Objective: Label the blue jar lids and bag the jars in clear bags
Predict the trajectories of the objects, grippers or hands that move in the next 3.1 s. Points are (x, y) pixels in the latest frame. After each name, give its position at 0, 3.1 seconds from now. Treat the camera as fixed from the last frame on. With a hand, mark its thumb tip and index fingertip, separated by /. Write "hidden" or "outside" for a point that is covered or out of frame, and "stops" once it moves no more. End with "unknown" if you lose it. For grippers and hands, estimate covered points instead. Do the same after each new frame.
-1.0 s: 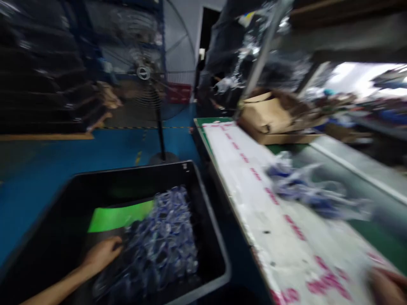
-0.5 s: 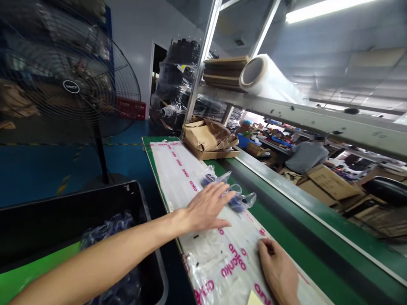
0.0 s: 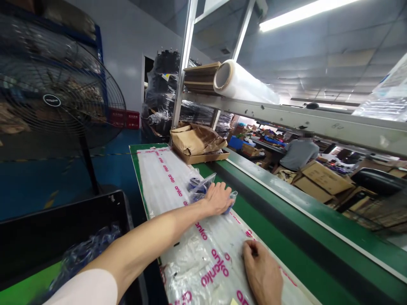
left hand: (234, 201)/(227, 194) (136, 224)/(142, 214)

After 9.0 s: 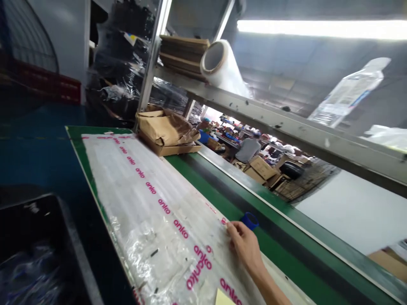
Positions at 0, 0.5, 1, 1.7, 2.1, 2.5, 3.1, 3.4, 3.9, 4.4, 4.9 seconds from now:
blue jar with black top: (250, 221) (262, 222) outside outside outside (326, 303) outside outside outside outside outside
right hand: (233, 221)/(230, 225) (255, 220)/(261, 212) outside/(349, 297) outside outside outside outside outside outside outside outside

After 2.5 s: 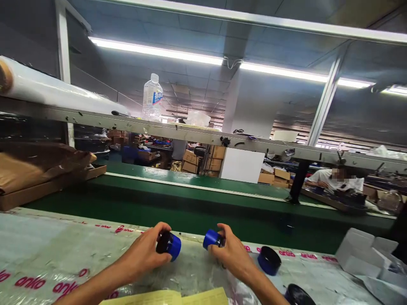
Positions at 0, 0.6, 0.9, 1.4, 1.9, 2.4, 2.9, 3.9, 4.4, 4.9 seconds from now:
blue jar with black top: (169, 245) (220, 256) (217, 253) (215, 252) stops
blue jar with black top: (213, 241) (235, 256) (236, 257) (238, 258) stops
wide blue jar lid: (287, 224) (287, 224) (287, 224) (287, 224) (287, 224) (287, 224) (277, 218) (226, 254) (111, 248) (88, 254)
left hand: (170, 256)/(172, 233) (217, 269)/(224, 241) (219, 271)/(222, 236) (219, 269)/(219, 240) (211, 267)/(220, 234) (210, 263)/(222, 237) (204, 265)/(213, 231) (235, 276)/(230, 230) (117, 253)/(119, 230) (103, 254)/(107, 228)
right hand: (215, 246)/(218, 226) (244, 270)/(234, 235) (249, 267)/(241, 237) (238, 259)/(237, 241) (242, 267)/(231, 236) (245, 266)/(233, 238) (273, 214)/(276, 210) (223, 254)/(221, 235) (251, 275)/(247, 269) (253, 289)/(245, 279)

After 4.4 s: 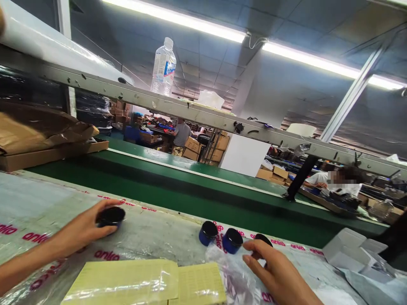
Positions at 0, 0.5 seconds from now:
wide blue jar lid: (111, 219) (88, 221)
left hand: (116, 223)/(119, 203) (102, 223)/(106, 200)
right hand: (244, 256)/(240, 251) (243, 268)/(235, 259)

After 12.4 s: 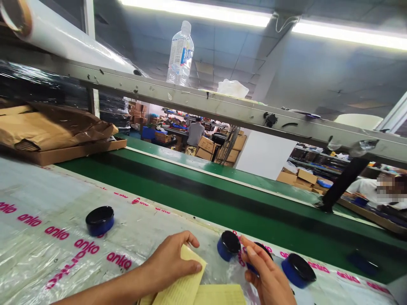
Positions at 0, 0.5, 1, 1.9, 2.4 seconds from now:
blue jar with black top: (228, 245) (230, 247) (219, 242) (211, 238) (212, 239)
yellow label sheet: (182, 280) (186, 270) stops
left hand: (199, 268)/(197, 250) (224, 266)/(239, 231) (215, 260)/(232, 226) (215, 261)/(212, 230) (216, 261)/(214, 233)
right hand: (248, 244)/(241, 240) (243, 246)/(239, 241) (240, 244)/(236, 237) (229, 234)/(221, 234) (228, 237)/(220, 237)

